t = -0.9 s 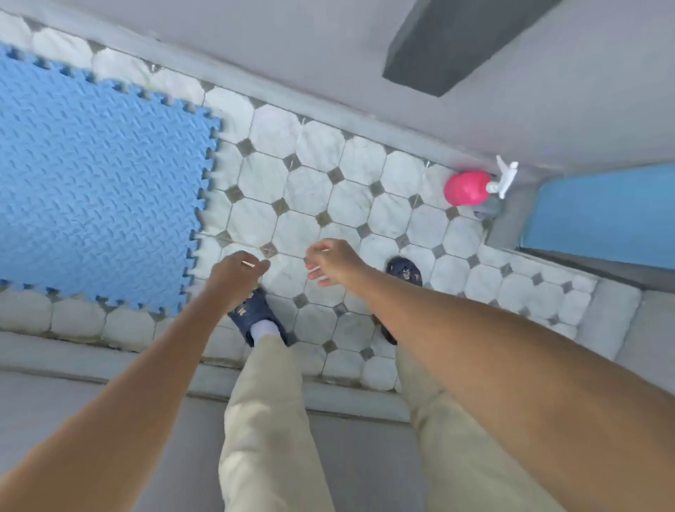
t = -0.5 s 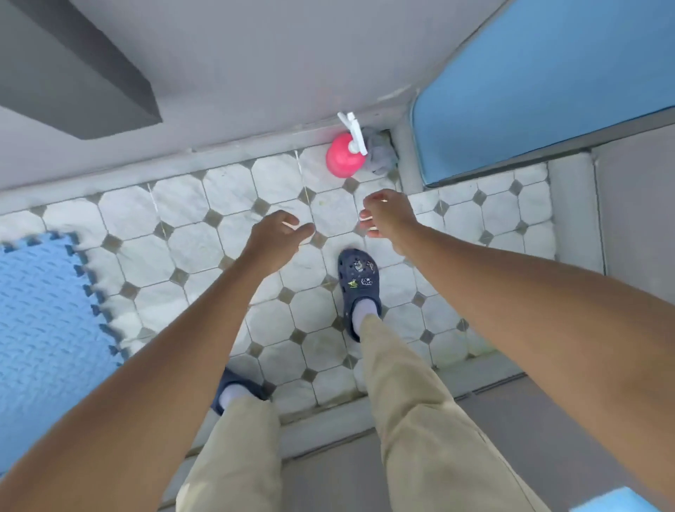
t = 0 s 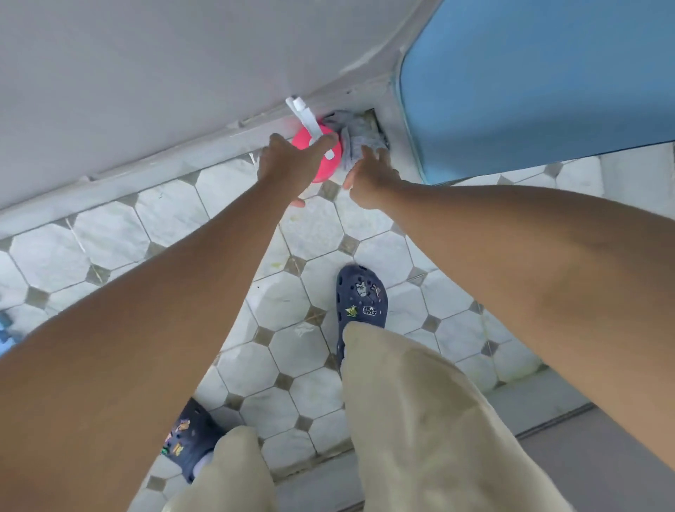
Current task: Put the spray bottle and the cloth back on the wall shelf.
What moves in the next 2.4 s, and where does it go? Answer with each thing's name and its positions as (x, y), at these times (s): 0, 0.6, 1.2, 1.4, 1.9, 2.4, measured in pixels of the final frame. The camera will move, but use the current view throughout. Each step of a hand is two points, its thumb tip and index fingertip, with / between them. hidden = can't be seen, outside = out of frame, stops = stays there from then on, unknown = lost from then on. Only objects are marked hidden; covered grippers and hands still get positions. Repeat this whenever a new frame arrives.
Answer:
pink spray bottle with white nozzle: (317, 148) (316, 173) hidden hidden hidden hidden
gray cloth: (359, 134) (376, 187) hidden hidden hidden hidden
left hand: (336, 132)/(293, 144) (316, 167)/(306, 192) unknown
right hand: (366, 191)/(351, 181) (402, 199)/(383, 183) unknown

